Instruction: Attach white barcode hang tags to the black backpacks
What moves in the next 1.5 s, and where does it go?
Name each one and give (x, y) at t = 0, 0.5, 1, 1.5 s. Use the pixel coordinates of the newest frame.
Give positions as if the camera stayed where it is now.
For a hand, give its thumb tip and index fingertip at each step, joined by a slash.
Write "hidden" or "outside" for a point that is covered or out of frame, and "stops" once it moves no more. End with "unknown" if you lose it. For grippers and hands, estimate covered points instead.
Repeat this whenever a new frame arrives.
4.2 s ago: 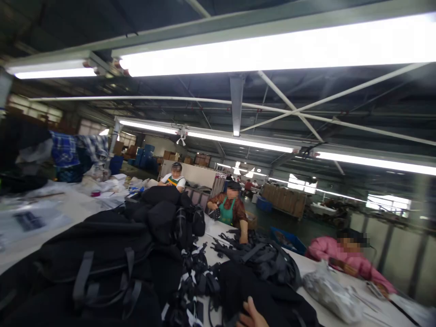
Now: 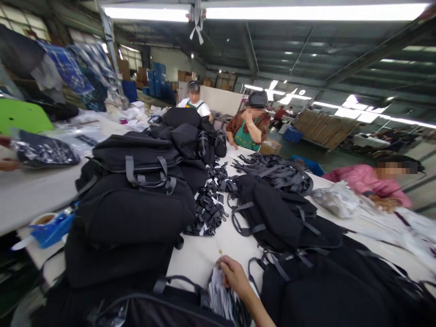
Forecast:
black backpack with gray handle: hidden hidden (181, 310) (188, 301)
right hand: (218, 264)/(216, 266) (236, 282)/(233, 266) (242, 282)/(236, 279) (251, 306)/(241, 282)

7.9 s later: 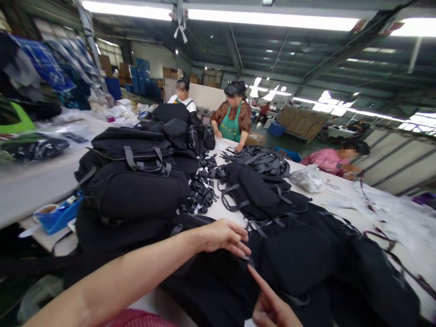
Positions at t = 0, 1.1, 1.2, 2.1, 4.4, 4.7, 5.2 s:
black backpack with gray handle: (208, 277) (197, 262) (198, 262) (198, 257) (202, 252) (195, 247) (197, 252)
white barcode hang tag: (251, 323) (221, 274) (218, 278) (211, 260) hidden hidden (192, 253)
left hand: (240, 243)/(247, 238) (213, 258)/(218, 247) (212, 257)/(218, 248) (207, 262)/(202, 272) (203, 220)/(200, 232) (199, 227)/(202, 230) (194, 236)/(193, 239)
right hand: (256, 314)/(251, 271) (231, 252)/(232, 249) (227, 255)/(227, 252) (221, 254)/(217, 254) (189, 263)/(187, 267) (204, 236)/(199, 239) (199, 238)/(197, 242)

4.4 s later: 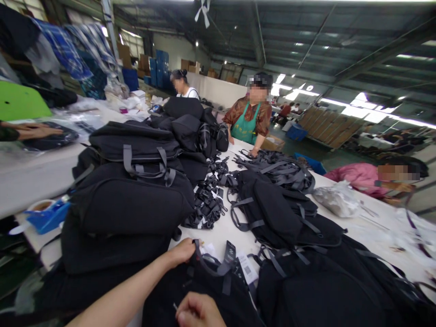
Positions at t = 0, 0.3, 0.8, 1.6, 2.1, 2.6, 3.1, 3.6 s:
black backpack with gray handle: (201, 295) (193, 289) (194, 293) stops
left hand: (207, 243)/(202, 256) (201, 253)/(204, 257) (193, 261)/(192, 266) (197, 272)/(192, 274) (196, 275)/(195, 274) (199, 272)/(198, 275) stops
right hand: (183, 307)/(181, 311) (205, 262)/(199, 265) (200, 265)/(197, 271) (201, 267)/(203, 270) (205, 267)/(201, 271) stops

